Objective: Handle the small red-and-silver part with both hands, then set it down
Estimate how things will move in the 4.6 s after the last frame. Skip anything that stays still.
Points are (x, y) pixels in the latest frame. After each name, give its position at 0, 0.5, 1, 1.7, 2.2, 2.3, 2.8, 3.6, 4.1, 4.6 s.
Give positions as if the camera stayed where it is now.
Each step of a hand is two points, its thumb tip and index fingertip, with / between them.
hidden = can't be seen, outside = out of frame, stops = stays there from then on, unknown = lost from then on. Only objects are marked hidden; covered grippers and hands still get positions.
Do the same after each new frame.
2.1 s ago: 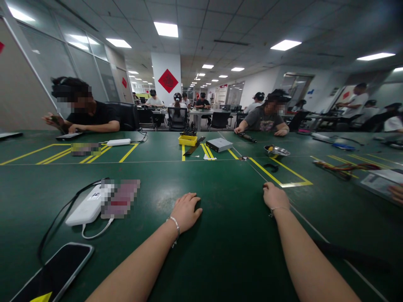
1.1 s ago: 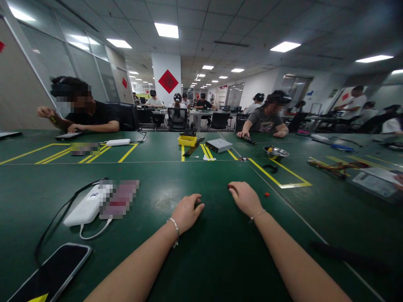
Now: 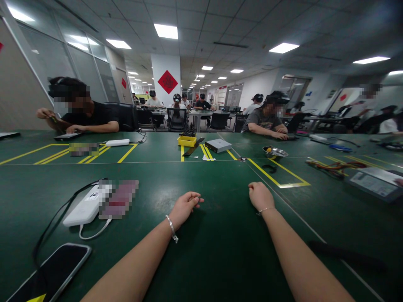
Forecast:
left hand: (199, 199)/(202, 197) (202, 201)/(204, 199) (203, 202)/(204, 199) (204, 204)/(206, 203) (205, 203)/(206, 205) (205, 202)/(205, 205) (203, 200)/(204, 202) (202, 201)/(203, 204) stops
right hand: (250, 189)/(247, 189) (209, 198)/(207, 196) (209, 201)/(209, 196) (207, 200)/(202, 196) (208, 201)/(203, 196) (208, 200)/(202, 196) (208, 202)/(200, 192) (208, 206)/(198, 193) (206, 208)/(198, 194) (204, 208)/(196, 196)

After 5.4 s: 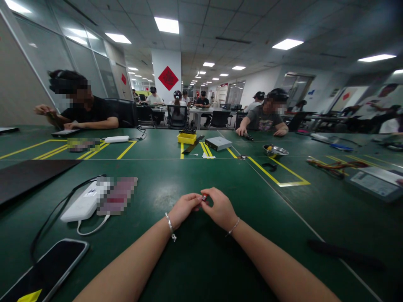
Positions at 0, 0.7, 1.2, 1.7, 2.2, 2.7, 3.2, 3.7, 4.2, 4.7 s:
small dark red-and-silver part: (204, 198) hidden hidden (265, 191) (247, 193) (227, 196) (205, 200) hidden hidden hidden
small orange-red cap: (204, 195) hidden hidden (266, 190) (266, 190) (266, 190) (266, 190) hidden hidden hidden
left hand: (204, 199)/(205, 201) (196, 203)/(198, 200) (197, 204)/(199, 200) (200, 203)/(200, 197) (199, 206)/(200, 199) (199, 205)/(200, 199) (203, 204)/(204, 200) (200, 196)/(202, 201) (199, 197)/(201, 198) (202, 199)/(204, 199)
right hand: (206, 201)/(201, 193) (262, 190)/(261, 189) (245, 184)/(245, 177) (214, 199)/(209, 194) (265, 192)/(258, 188) (264, 187)/(261, 185) (211, 200)/(205, 198) (241, 187)/(242, 178) (254, 189)/(250, 189) (209, 196)/(208, 197)

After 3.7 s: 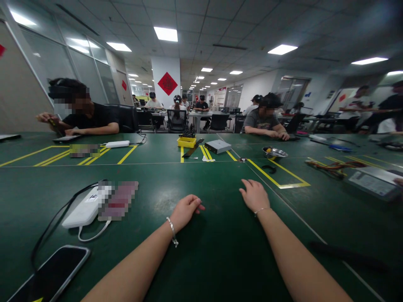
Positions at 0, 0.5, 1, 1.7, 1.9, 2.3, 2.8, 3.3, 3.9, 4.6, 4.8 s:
small dark red-and-silver part: hidden hidden hidden (198, 201) (198, 202) (201, 202) (197, 200) (195, 199) (211, 194) (239, 195) (247, 195)
small orange-red cap: hidden hidden hidden (207, 199) (206, 199) (205, 199) (200, 196) (199, 197) (212, 192) (241, 193) (249, 193)
left hand: (201, 200)/(202, 205) (199, 201)/(201, 202) (202, 203)/(204, 202) (201, 207)/(200, 199) (201, 206)/(201, 200) (202, 204)/(203, 202) (199, 201)/(200, 200) (197, 200)/(198, 199) (202, 206)/(202, 201) (196, 212)/(200, 210) (197, 213)/(201, 210)
right hand: (241, 189)/(242, 181) (254, 192)/(250, 191) (209, 199)/(208, 201) (210, 197)/(205, 196) (209, 200)/(205, 196) (206, 201)/(205, 197) (205, 196)/(199, 195) (203, 199)/(197, 198) (213, 192)/(213, 191) (270, 192)/(269, 192) (264, 185)/(265, 181)

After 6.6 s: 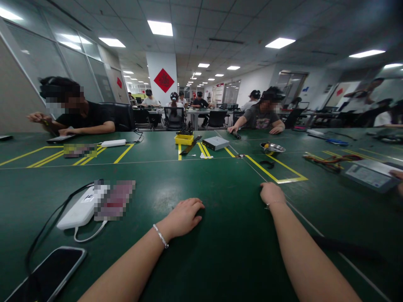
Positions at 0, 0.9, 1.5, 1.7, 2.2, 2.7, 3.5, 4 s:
small dark red-and-silver part: hidden (227, 182) (199, 190) (188, 193) (193, 195) (196, 199) (197, 194) (194, 193)
small orange-red cap: (268, 189) (268, 189) hidden hidden hidden (205, 194) (199, 191) (197, 190)
left hand: (202, 218)/(207, 209) (204, 208)/(205, 201) (194, 193)/(197, 194) (192, 193)/(195, 189) (193, 195)/(196, 194) (196, 199)/(199, 197) (197, 195)/(201, 194) (196, 194)/(198, 193)
right hand: (266, 189)/(260, 186) (229, 184)/(227, 182) (249, 182)/(250, 176) (266, 188)/(264, 185) (225, 188)/(222, 187) (203, 200)/(205, 192) (201, 193)/(197, 189) (199, 195)/(195, 188)

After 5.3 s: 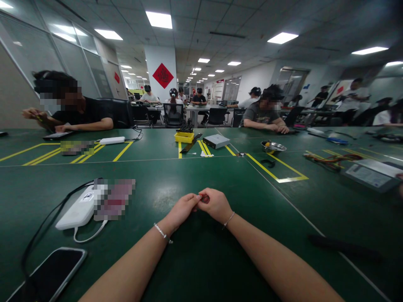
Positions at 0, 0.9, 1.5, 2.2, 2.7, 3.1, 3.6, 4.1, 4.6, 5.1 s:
small dark red-and-silver part: hidden hidden (263, 189) hidden hidden (227, 183) (196, 196) (193, 196) (194, 197) (197, 197)
small orange-red cap: (203, 196) (241, 192) (263, 189) (263, 189) (263, 189) (263, 189) (263, 189) (236, 191) (204, 194) (202, 193)
left hand: (202, 197)/(203, 204) (197, 201)/(199, 199) (194, 203)/(196, 190) (200, 210)/(201, 197) (200, 209)/(201, 197) (200, 205)/(201, 198) (196, 195)/(198, 193) (196, 196)/(196, 194) (198, 199)/(199, 196) (198, 203)/(199, 197)
right hand: (198, 201)/(198, 198) (261, 185)/(264, 186) (204, 202)/(200, 188) (266, 190)/(260, 184) (260, 183)/(258, 182) (229, 185)/(227, 183) (221, 187)/(220, 179) (260, 187)/(258, 188) (208, 189)/(207, 188) (204, 194)/(203, 190)

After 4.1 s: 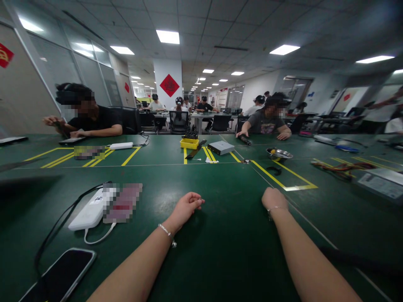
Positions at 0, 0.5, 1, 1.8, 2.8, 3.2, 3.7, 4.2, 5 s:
small dark red-and-silver part: (200, 200) (201, 202) (203, 202) (206, 202) hidden hidden (209, 202) (236, 199) (275, 195)
small orange-red cap: (242, 197) (211, 199) (209, 198) (209, 197) (204, 200) (204, 200) hidden hidden (277, 195)
left hand: (202, 201)/(201, 199) (204, 204)/(205, 201) (204, 208)/(205, 203) (205, 207)/(206, 203) (205, 205)/(206, 203) (207, 205)/(206, 206) (207, 205)/(207, 202) (204, 204)/(205, 201) (200, 205)/(201, 194)
right hand: (266, 194)/(264, 195) (214, 194)/(213, 194) (210, 199)/(209, 195) (209, 198)/(208, 197) (206, 208)/(198, 199) (204, 207)/(202, 204) (212, 200)/(212, 195) (269, 192)/(271, 195) (206, 210)/(204, 194)

